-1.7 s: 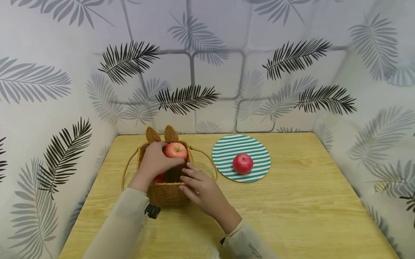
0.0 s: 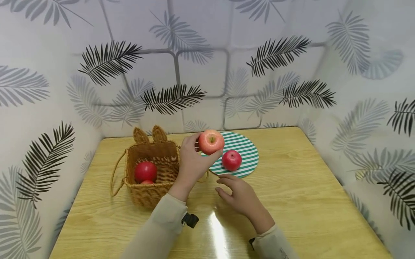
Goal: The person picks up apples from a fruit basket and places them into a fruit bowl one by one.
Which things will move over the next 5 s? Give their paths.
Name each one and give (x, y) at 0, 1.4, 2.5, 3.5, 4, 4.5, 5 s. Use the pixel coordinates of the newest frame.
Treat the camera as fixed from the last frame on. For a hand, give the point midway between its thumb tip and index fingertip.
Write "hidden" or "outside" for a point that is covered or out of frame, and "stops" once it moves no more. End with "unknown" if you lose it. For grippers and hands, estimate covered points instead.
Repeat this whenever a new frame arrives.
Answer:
pink-yellow apple: (211, 142) (217, 146) stops
left hand: (215, 142) (218, 143) (219, 145) (219, 139) (229, 132) (221, 132) (185, 142)
right hand: (218, 182) (242, 168) (241, 168) stops

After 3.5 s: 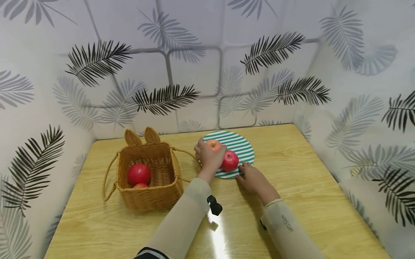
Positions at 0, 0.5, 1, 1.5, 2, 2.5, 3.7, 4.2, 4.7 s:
left hand: (214, 140) (223, 132) (214, 134) (177, 145) (149, 169) (147, 180) stops
right hand: (236, 167) (235, 168) (236, 168) (234, 169) (234, 169) (228, 174) (189, 157) (169, 157) (157, 155)

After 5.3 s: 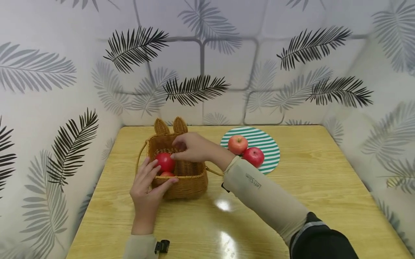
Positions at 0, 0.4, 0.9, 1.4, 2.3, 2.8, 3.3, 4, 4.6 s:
red pomegranate: (165, 163) (165, 163) (164, 161) (164, 162) (166, 159) (166, 159) (172, 152) (205, 132) (225, 132)
left hand: (174, 170) (174, 170) (175, 170) (176, 169) (175, 170) (176, 170) (177, 169) (177, 168) (208, 172)
right hand: (176, 150) (169, 154) (170, 157) (171, 158) (171, 159) (170, 158) (175, 149) (212, 132) (231, 131)

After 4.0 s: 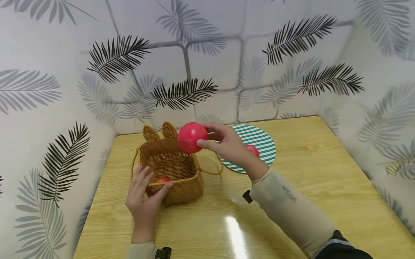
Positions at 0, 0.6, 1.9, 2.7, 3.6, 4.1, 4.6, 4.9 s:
red pomegranate: (193, 137) (213, 136) (259, 144) (268, 144) (266, 146) (253, 141) stops
left hand: (168, 175) (199, 178) (245, 169) (242, 165) stops
right hand: (200, 136) (220, 133) (260, 139) (268, 139) (265, 140) (268, 139) stops

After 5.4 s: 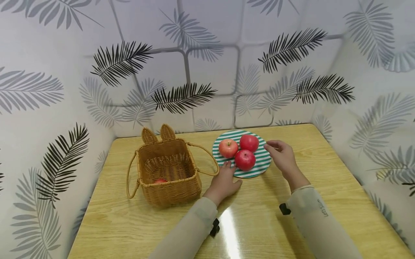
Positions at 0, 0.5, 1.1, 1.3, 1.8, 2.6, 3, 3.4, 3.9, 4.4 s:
left hand: (237, 169) (240, 170) (239, 166) (229, 163) (197, 155) (166, 157) (164, 157) (167, 161) stops
right hand: (262, 142) (257, 140) (251, 139) (249, 139) (246, 140) (239, 141) (238, 142) (234, 144) (222, 143) (207, 144)

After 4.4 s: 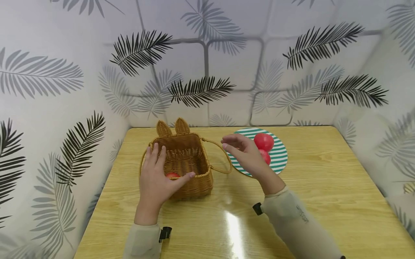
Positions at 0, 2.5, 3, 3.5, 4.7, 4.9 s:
pink-yellow apple: (172, 176) hidden hidden (174, 168) (181, 152) (184, 151)

